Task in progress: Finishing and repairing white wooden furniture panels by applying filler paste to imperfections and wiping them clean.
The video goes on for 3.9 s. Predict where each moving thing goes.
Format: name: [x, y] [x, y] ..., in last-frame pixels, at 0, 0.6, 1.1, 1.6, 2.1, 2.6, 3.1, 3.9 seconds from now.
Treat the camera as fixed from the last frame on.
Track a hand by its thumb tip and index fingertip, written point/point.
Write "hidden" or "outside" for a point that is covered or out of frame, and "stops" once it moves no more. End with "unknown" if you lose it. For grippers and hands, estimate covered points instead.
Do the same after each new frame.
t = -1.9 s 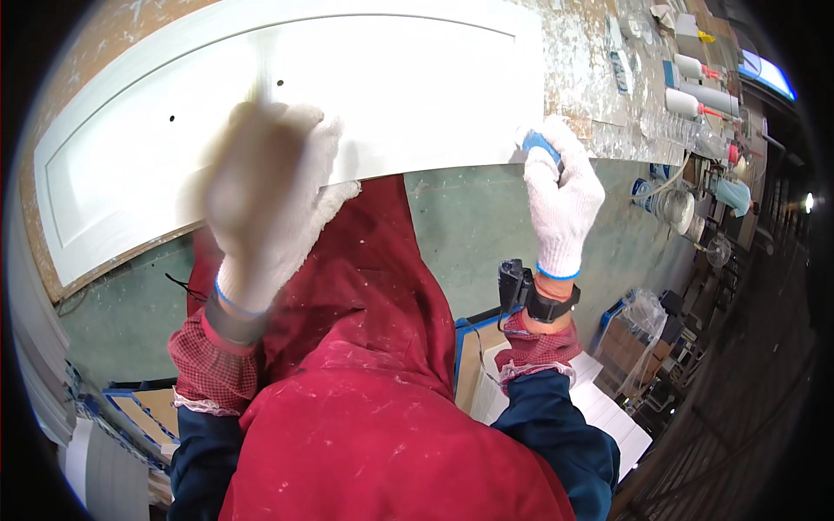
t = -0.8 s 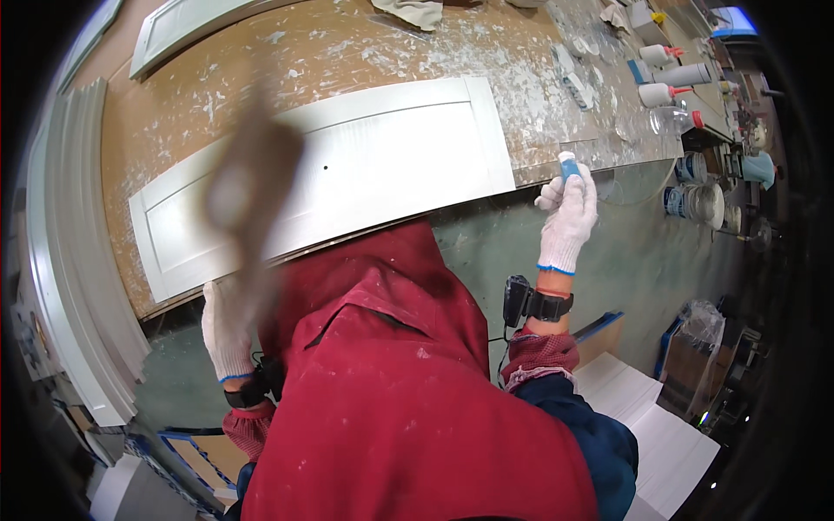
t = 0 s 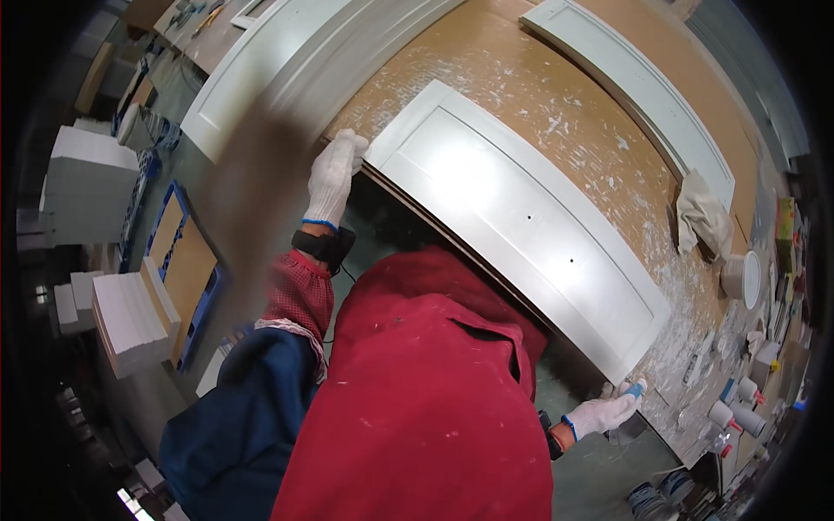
white wooden panel: [524, 221] [515, 251] [502, 253] [491, 183] [341, 10] outside [330, 10] [347, 9]
blue sanding sponge: [635, 389] [644, 395] [648, 399] [720, 352] [675, 279] [650, 280] [638, 288] [627, 307]
left hand: [343, 134]/[362, 144] [373, 176]/[385, 183] [357, 225]/[387, 209] [261, 228]/[310, 192] [196, 160]/[212, 131] [184, 128]/[206, 106] [204, 126]/[220, 125] [244, 145]/[232, 128]
right hand: [632, 397]/[636, 388] [644, 399]/[649, 389] [649, 405]/[653, 391] [718, 361]/[721, 339] [678, 284]/[677, 265] [655, 284]/[651, 272] [644, 291]/[643, 275] [634, 308]/[632, 289]

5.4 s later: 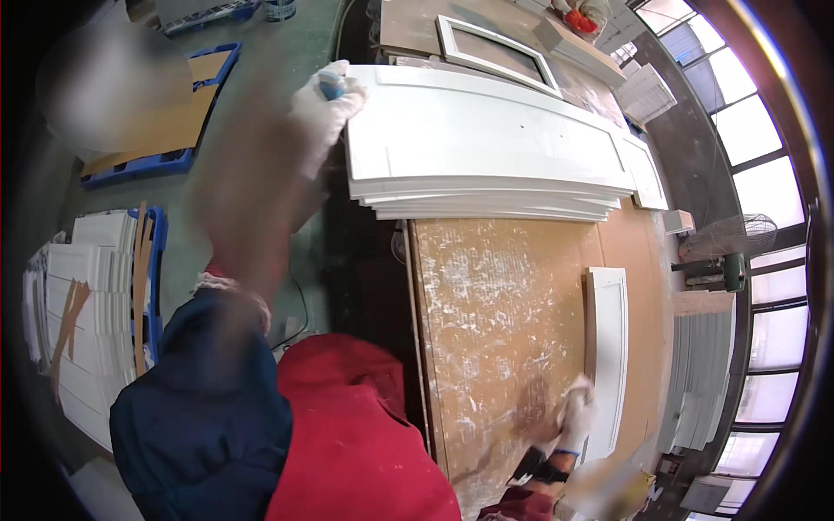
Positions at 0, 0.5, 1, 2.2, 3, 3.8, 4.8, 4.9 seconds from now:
blue sanding sponge: [331, 87] [345, 103] [353, 110] [349, 112] [348, 112] [338, 114] [333, 121] [334, 120]
thin metal scraper blade: hidden hidden [422, 90] [456, 89] [410, 76] [398, 81] [398, 147] [390, 149]
left hand: [354, 91]/[343, 70] [366, 92]/[350, 75] [368, 96]/[347, 81] [365, 95]/[347, 79] [370, 94]/[349, 80] [368, 95]/[348, 77] [356, 118]/[345, 98] [357, 116]/[346, 97]
right hand: [573, 389]/[571, 388] [422, 69]/[413, 62] [412, 80]/[406, 73] [439, 109]/[432, 103] [393, 103]/[393, 91] [394, 101]/[385, 93] [392, 182]/[380, 167] [392, 181]/[380, 164]

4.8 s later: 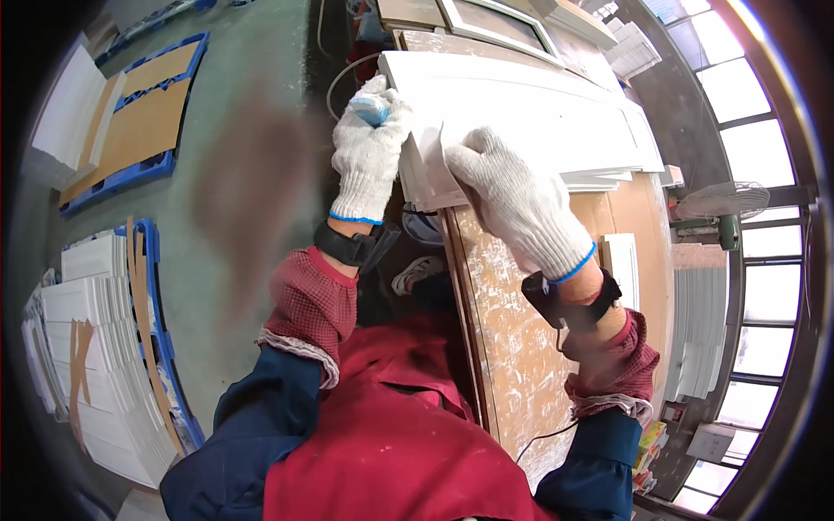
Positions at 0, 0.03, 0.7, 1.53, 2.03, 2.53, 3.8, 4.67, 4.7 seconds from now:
white wooden panel with groove: [623, 271] [623, 271] [623, 271] [623, 271] [623, 271] [647, 365] [506, 399] [521, 391] [521, 391]
blue sanding sponge: [370, 111] [371, 109] [375, 82] [374, 190] [348, 162] hidden [449, 224] [481, 424] [481, 425]
thin metal scraper blade: [442, 137] [433, 139] [431, 138] [553, 364] [573, 417] stops
left hand: [400, 108]/[379, 84] [400, 106]/[381, 83] [398, 75]/[387, 66] [402, 191]/[384, 172] [382, 161]/[390, 137] [575, 266]/[580, 241] [464, 238]/[451, 225] [485, 418]/[493, 417] [485, 419]/[492, 418]
right hand: [459, 184]/[444, 167] [459, 183]/[444, 163] [455, 179]/[438, 155] [573, 394]/[565, 396] [571, 471]/[573, 464] [591, 422]/[601, 426] [502, 477]/[490, 481] [565, 427]/[573, 418] [564, 425]/[572, 417]

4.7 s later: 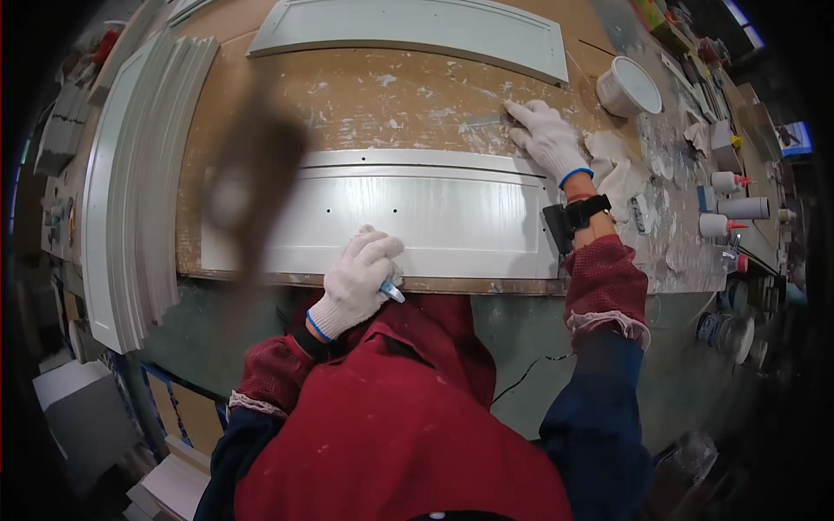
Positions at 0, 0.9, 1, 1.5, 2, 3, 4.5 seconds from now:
blue sanding sponge: [392, 290] [389, 293] [380, 292] [315, 284] [318, 284] [325, 274] [206, 331]
thin metal scraper blade: [485, 122] [484, 115] [489, 114] hidden hidden [532, 241] [210, 245]
left hand: [392, 277]/[385, 274] [393, 276]/[381, 275] [381, 276]/[369, 275] [322, 277]/[308, 274] [326, 276]/[311, 272] [332, 267]/[318, 265] [210, 307]/[201, 300]
right hand: [516, 127]/[511, 109] [512, 133]/[517, 130] [509, 133]/[514, 129] [291, 176]/[291, 172] [555, 192]/[560, 196] [537, 261]/[545, 250] [242, 259]/[242, 256]

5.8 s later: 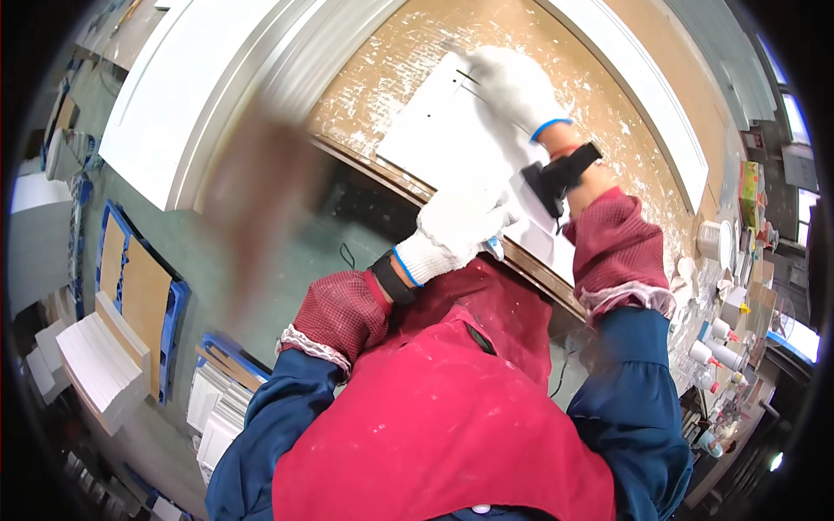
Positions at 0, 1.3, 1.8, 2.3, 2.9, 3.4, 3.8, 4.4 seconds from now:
blue sanding sponge: [494, 246] [480, 266] [477, 264] [469, 265] [458, 243] [447, 222] [439, 206] [442, 211]
thin metal scraper blade: [456, 49] [596, 160] [508, 102] hidden hidden [670, 254] stops
left hand: [493, 235]/[506, 215] [483, 252]/[498, 235] [485, 249]/[499, 226] [477, 248]/[490, 227] [455, 224]/[459, 201] [433, 200]/[442, 180] [453, 204]/[464, 181] [467, 215]/[449, 186]
right hand: [478, 78]/[466, 65] [583, 176]/[580, 173] [509, 129]/[507, 128] [639, 236]/[643, 236] [660, 275]/[667, 272] [657, 259]/[669, 251] [619, 305]/[635, 291] [606, 323]/[622, 314]

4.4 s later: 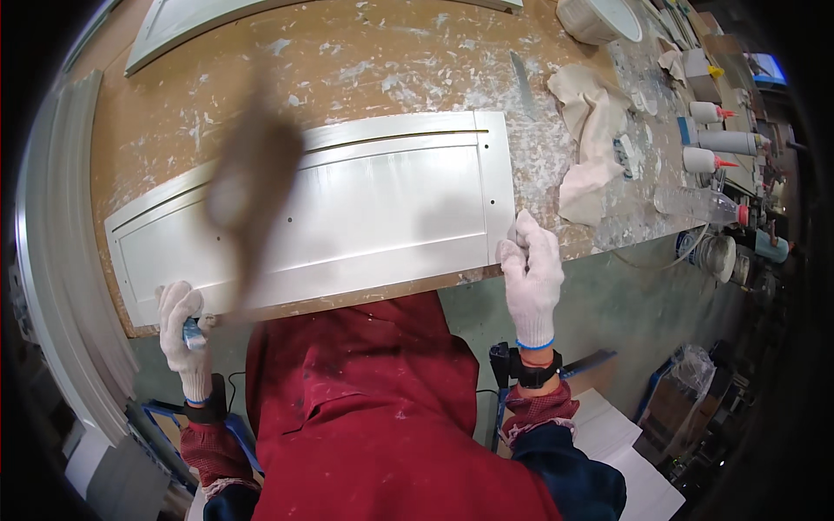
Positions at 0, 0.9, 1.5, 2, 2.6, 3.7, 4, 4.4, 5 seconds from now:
blue sanding sponge: [194, 333] [203, 366] [259, 294] [471, 249] [668, 142] [656, 113] [629, 141] [633, 145] [615, 97]
left hand: [211, 316]/[194, 300] [213, 330]/[201, 330] [295, 291]/[285, 271] [393, 286]/[386, 218] [433, 288]/[449, 246] [429, 290]/[448, 245] [425, 290]/[443, 245] [443, 281]/[458, 240] [402, 292]/[404, 247]
right hand: [503, 247]/[520, 217] [529, 233]/[539, 211] [486, 230]/[493, 210] [470, 255]/[460, 231] [668, 149]/[675, 138] [659, 110]/[664, 103] [632, 139]/[637, 125] [639, 141]/[641, 126] [617, 101]/[619, 84]

